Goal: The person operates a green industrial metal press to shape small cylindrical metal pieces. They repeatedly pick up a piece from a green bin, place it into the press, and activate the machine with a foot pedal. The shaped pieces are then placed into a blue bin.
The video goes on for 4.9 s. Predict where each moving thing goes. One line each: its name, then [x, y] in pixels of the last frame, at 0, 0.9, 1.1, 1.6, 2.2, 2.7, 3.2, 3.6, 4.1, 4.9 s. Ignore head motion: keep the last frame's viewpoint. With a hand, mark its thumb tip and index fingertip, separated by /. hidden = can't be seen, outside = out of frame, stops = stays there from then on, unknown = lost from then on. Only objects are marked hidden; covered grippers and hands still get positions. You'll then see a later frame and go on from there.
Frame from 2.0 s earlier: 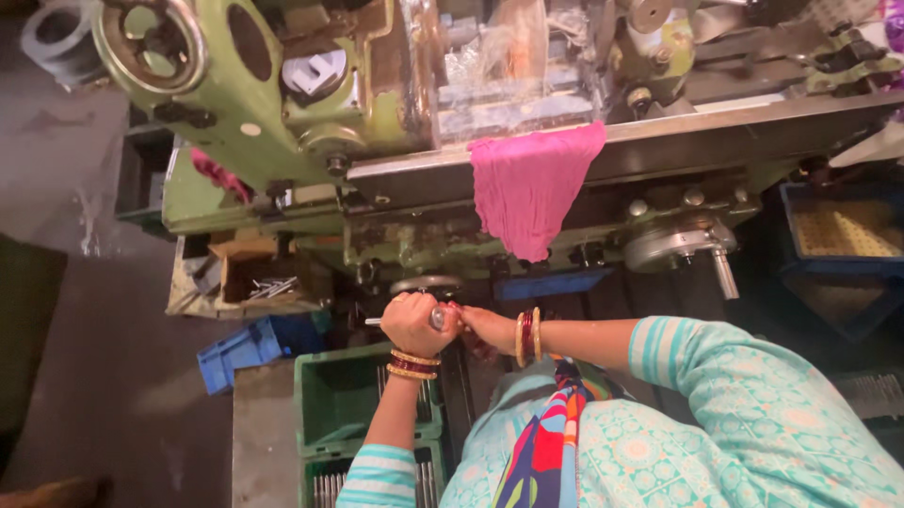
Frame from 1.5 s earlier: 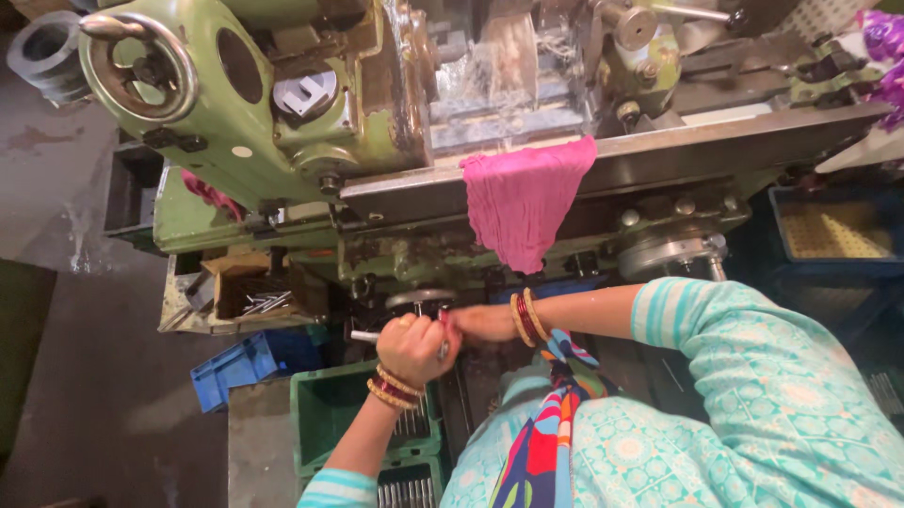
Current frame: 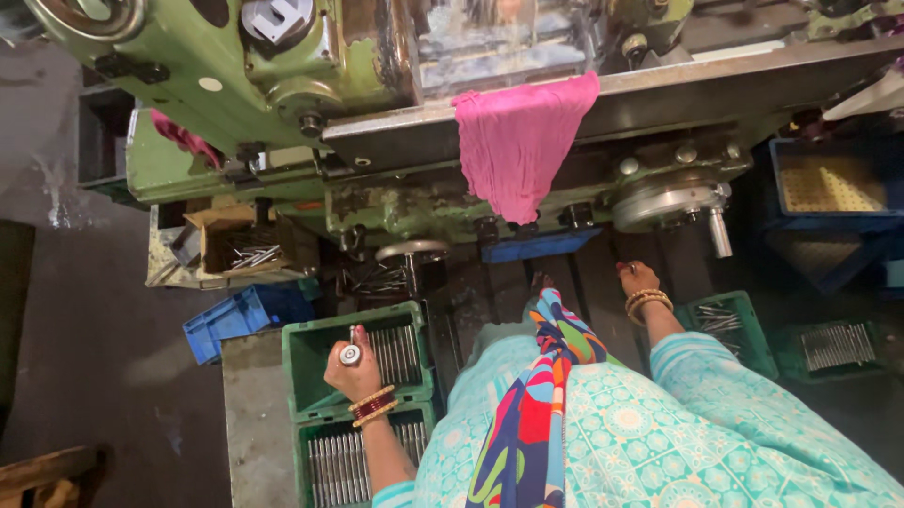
steel shaft: [350, 354] [364, 350] [378, 334] [503, 178] [526, 26] outside stops
round metal drive clamp with pin: [350, 354] [364, 350] [378, 334] [504, 177] [469, 1] outside stops
thin metal hex key: hidden hidden hidden [684, 54] outside outside stops
left hand: [358, 326]/[355, 356] [373, 324]/[368, 350] [391, 311]/[384, 332] [526, 144]/[504, 168] outside outside outside outside outside outside
right hand: [619, 259]/[620, 263] [600, 261]/[599, 261] [584, 246]/[581, 243] [675, 54]/[678, 53] outside outside outside outside stops

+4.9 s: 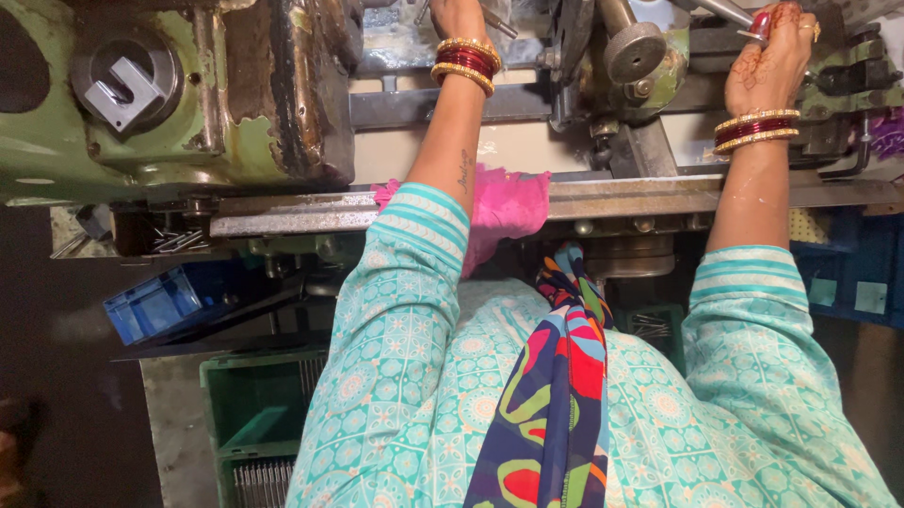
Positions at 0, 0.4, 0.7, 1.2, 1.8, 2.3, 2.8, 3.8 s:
steel shaft: hidden hidden [499, 7] [472, 38] [478, 22] [474, 8] [460, 19] hidden
thin metal hex key: [749, 35] hidden hidden hidden [733, 50] [748, 41] hidden hidden
steel tailstock lever with black knob: [723, 8] [729, 19] [719, 28] [742, 22] [732, 36] hidden hidden hidden
left hand: outside outside outside [435, 9]/[436, 8] outside/[433, 9] outside outside [522, 57]/[488, 53]
right hand: [769, 48]/[761, 31] [773, 38]/[759, 39] [763, 55]/[766, 45] [772, 49]/[768, 35] [754, 65]/[760, 47] [759, 63]/[757, 41] unknown

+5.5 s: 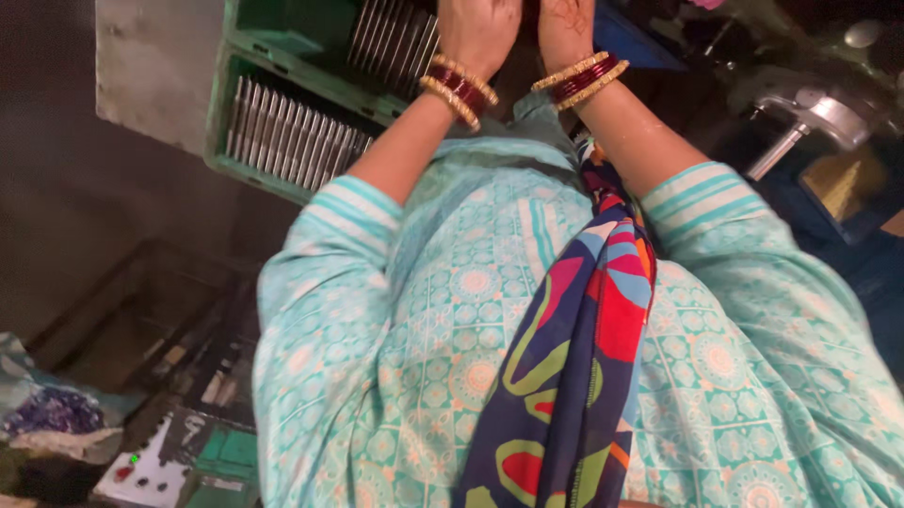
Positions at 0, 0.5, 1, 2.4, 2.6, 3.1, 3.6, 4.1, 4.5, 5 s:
round metal drive clamp with pin: hidden hidden hidden hidden hidden outside outside outside outside [554, 26]
steel shaft: hidden hidden hidden [347, 143] [355, 146] outside [552, 13] outside outside outside
left hand: outside/[502, 2] [443, 21]/[438, 19] [271, 65]/[266, 67] [353, 170]/[339, 156] [352, 170]/[342, 157] outside outside outside outside [585, 11]/[537, 10]
right hand: outside outside outside outside outside outside outside outside outside outside/[583, 22]

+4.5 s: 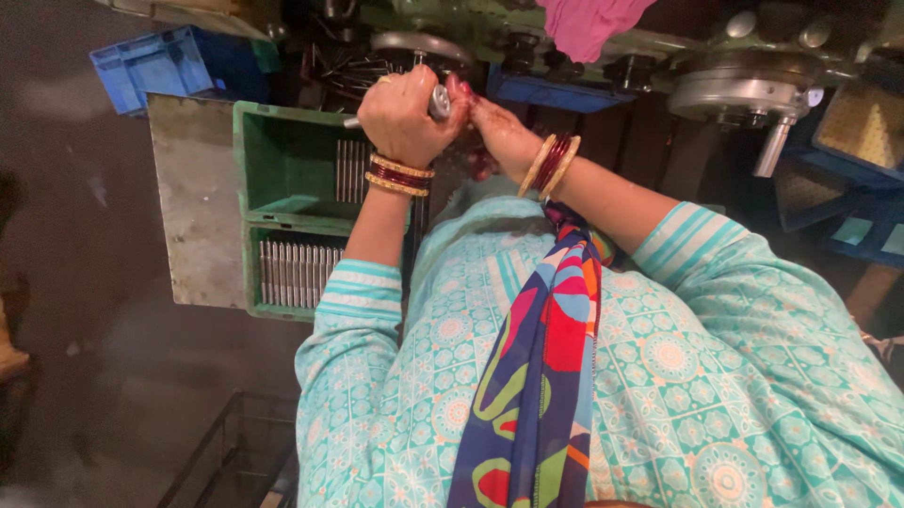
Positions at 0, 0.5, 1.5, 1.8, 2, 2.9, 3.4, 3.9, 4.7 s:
round metal drive clamp with pin: [439, 102] [449, 137] [344, 180] [339, 178] [339, 177] [387, 159] outside outside hidden
steel shaft: [362, 121] [354, 125] [344, 180] [339, 178] [339, 177] [387, 159] outside outside outside
thin metal hex key: hidden hidden hidden [621, 123] [624, 142] hidden hidden hidden hidden
left hand: [464, 82]/[435, 85] [467, 119]/[432, 132] [357, 150]/[346, 181] [356, 149]/[340, 182] [356, 150]/[340, 181] [412, 134]/[389, 158] outside outside outside
right hand: [472, 91]/[450, 103] [499, 74]/[485, 114] [605, 115]/[607, 118] [605, 138]/[607, 142] [613, 156]/[617, 161] [583, 105]/[587, 106] outside outside outside

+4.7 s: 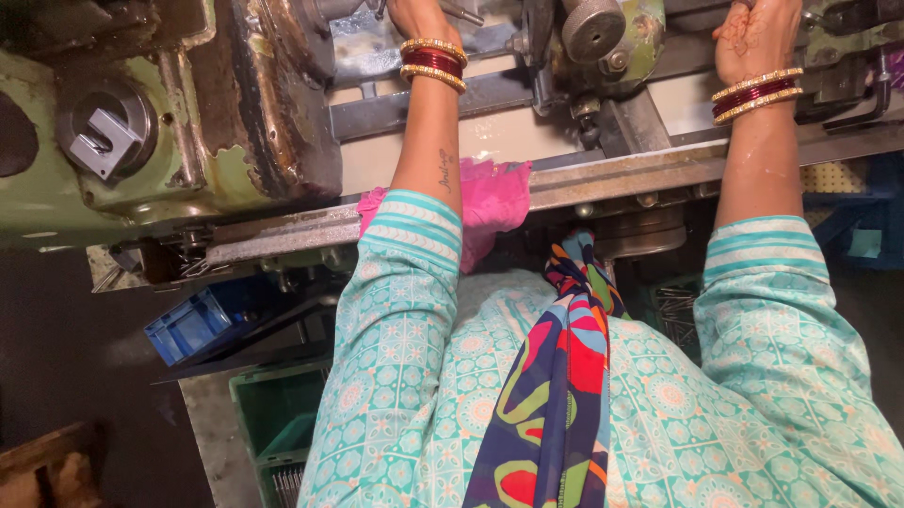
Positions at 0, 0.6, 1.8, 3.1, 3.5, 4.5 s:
steel shaft: hidden hidden hidden [404, 18] [408, 17] [316, 103]
left hand: [438, 7]/[428, 21] [435, 13]/[426, 24] [417, 21]/[414, 28] [403, 15]/[400, 23] [410, 18]/[398, 24] [362, 108]/[310, 82]

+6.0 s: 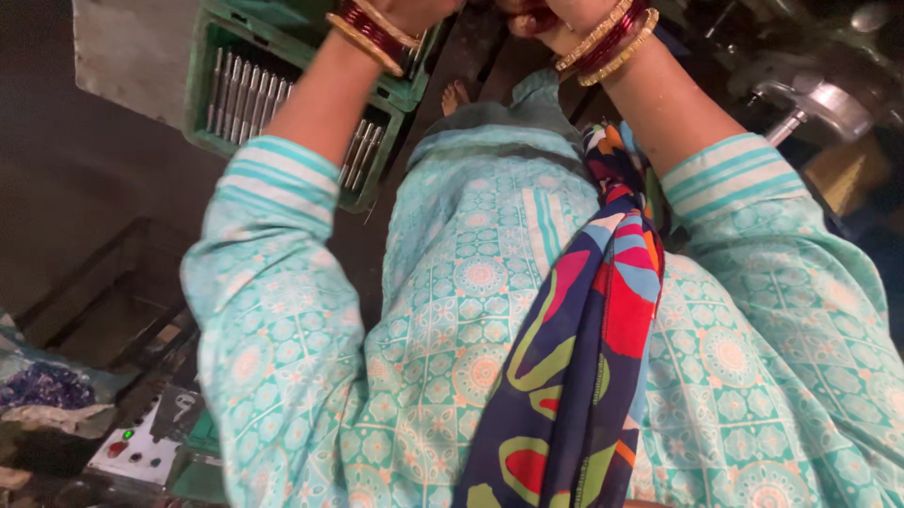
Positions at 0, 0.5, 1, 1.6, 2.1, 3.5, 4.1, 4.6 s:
steel shaft: hidden hidden hidden [320, 118] [291, 107] outside outside outside

